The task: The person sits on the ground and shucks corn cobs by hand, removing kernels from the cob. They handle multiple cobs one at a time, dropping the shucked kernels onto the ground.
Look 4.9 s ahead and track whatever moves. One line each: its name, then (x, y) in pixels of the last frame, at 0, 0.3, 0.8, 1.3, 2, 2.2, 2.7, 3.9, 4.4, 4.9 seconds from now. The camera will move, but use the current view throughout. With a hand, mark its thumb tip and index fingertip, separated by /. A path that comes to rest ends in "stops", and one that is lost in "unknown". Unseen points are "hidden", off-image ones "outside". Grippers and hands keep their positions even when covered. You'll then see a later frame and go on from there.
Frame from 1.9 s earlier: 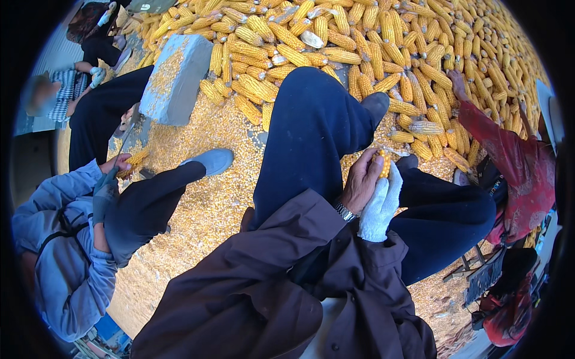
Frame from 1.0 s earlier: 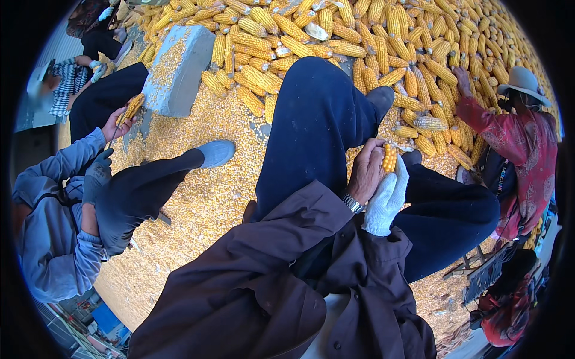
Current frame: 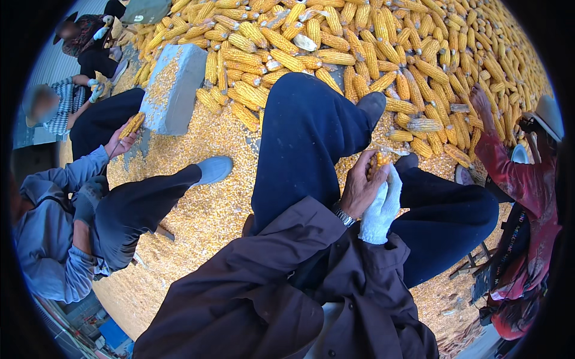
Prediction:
partly shelled yellow corn cob: (381, 162) (378, 165) (377, 170) (380, 168) (381, 175) (380, 176) (383, 168) stops
left hand: (385, 164)/(380, 154) (380, 155)/(378, 159) (366, 150)/(378, 160) (369, 151)/(378, 154) (369, 156)/(381, 158) (371, 160)/(380, 157) (379, 167)/(381, 162) stops
right hand: (381, 180)/(390, 166) (375, 181)/(387, 166) (377, 181)/(385, 164) (385, 179)/(389, 163) (395, 175)/(387, 166) (390, 177)/(385, 173) (386, 169)/(398, 158) (394, 171)/(395, 159) (394, 173)/(397, 156) (389, 170)/(393, 159)

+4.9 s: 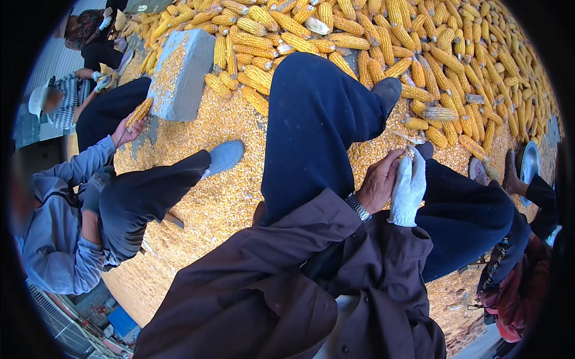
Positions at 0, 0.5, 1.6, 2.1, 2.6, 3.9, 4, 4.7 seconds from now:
partly shelled yellow corn cob: (403, 160) (405, 159) (397, 164) (402, 161) (398, 165) (400, 166) (401, 166) (390, 152)
left hand: (400, 159)/(404, 149) (398, 158)/(402, 152) (388, 149)/(403, 151) (398, 157)/(401, 153) (390, 150)/(400, 152) (404, 165)/(403, 168) (406, 167)/(402, 166) (389, 147)/(378, 127)
right hand: (407, 159)/(411, 148) (411, 157)/(411, 145) (413, 160)/(412, 150) (411, 161)/(416, 146) (413, 163)/(414, 152) (419, 159)/(418, 153) (421, 159)/(420, 154) (402, 167)/(404, 164)

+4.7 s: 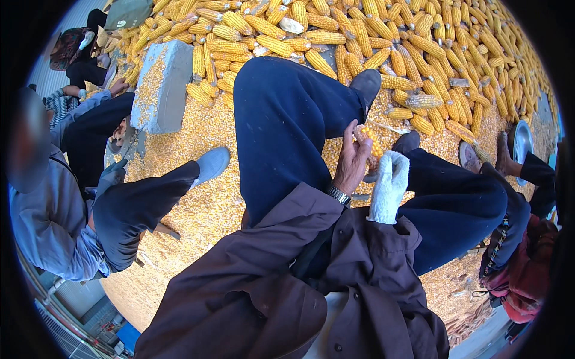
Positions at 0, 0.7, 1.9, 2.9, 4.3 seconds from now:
partly shelled yellow corn cob: (370, 144) (373, 139) (380, 166) (381, 171) (382, 172)
left hand: (368, 138)/(356, 120) (367, 135)/(370, 124) (377, 152)/(375, 158) (381, 164)/(381, 170) (380, 177)/(380, 169)
right hand: (384, 158)/(386, 154) (374, 157)/(383, 144) (396, 145)/(386, 145) (406, 144)/(389, 150) (409, 144)/(393, 150)

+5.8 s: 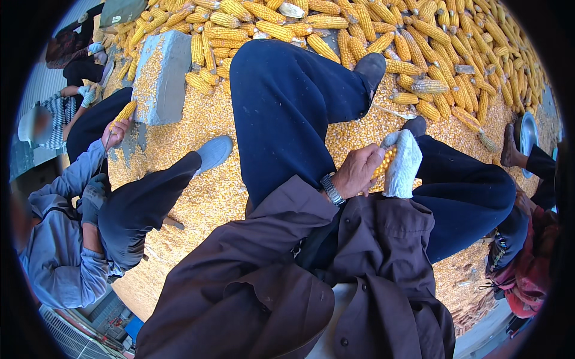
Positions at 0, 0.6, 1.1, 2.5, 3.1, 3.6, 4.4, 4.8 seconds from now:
left hand: (383, 152)/(380, 162) (393, 159)/(383, 150) (389, 152)/(380, 160) (385, 150)/(380, 163) (380, 151)/(380, 166) (378, 154)/(378, 160) (373, 149)/(376, 158) (382, 156)/(380, 159)
right hand: (405, 132)/(390, 141) (404, 134)/(385, 133) (399, 138)/(386, 134) (404, 139)/(387, 137) (411, 134)/(394, 137) (408, 136)/(392, 139) (412, 137)/(398, 140) (412, 141)/(397, 141)

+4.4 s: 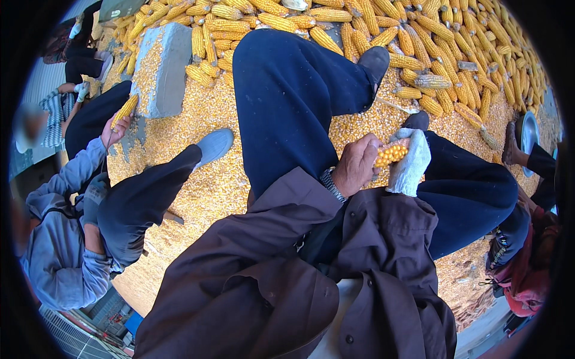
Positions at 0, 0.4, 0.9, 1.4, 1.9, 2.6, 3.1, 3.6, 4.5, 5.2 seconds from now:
partly shelled yellow corn cob: (389, 153) (390, 153) (384, 150) (371, 153) (371, 148) (375, 154) (377, 141) (380, 147) (386, 154) (380, 155)
left hand: (378, 142)/(381, 151) (387, 150)/(385, 152) (373, 131)/(378, 139) (371, 123)/(369, 123) (375, 120)/(376, 118) (380, 118)/(383, 130) (375, 113)/(382, 130) (380, 117)/(386, 132) (392, 129)/(392, 139) (384, 125)/(387, 139)
right hand: (417, 131)/(402, 133) (417, 135)/(401, 134) (416, 135)/(399, 136) (381, 152)/(379, 147) (381, 152)/(378, 149) (372, 154)/(377, 145) (378, 143)/(374, 142) (385, 143)/(381, 141) (396, 144)/(386, 143) (392, 148)/(385, 145)

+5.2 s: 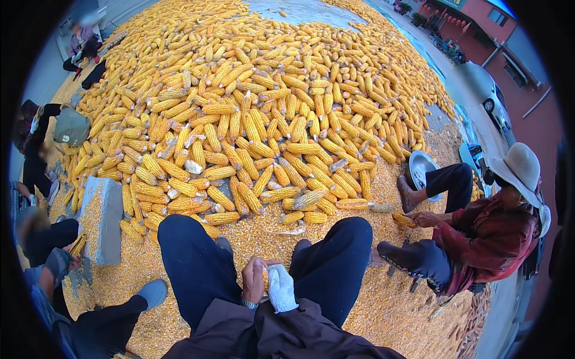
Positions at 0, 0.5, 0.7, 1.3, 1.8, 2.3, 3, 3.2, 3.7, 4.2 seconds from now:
partly shelled yellow corn cob: (266, 278) (256, 279) (251, 273) (257, 272) (259, 272) (259, 269) (261, 271) stops
left hand: (258, 259)/(266, 266) (242, 253)/(255, 262) (236, 249)/(250, 260) (248, 245)/(259, 257) (248, 246)/(261, 258) (249, 249)/(262, 260) (248, 250)/(261, 260) (249, 251)/(261, 261) (253, 253)/(264, 261) (256, 254)/(266, 261)
right hand: (274, 270)/(270, 269) (264, 275)/(263, 271) (260, 277)/(260, 270) (271, 274)/(268, 273) (265, 278)/(267, 272) (263, 273)/(264, 269) (263, 277)/(265, 270) (273, 271)/(268, 272) (270, 271)/(268, 270) (267, 275)/(266, 269)

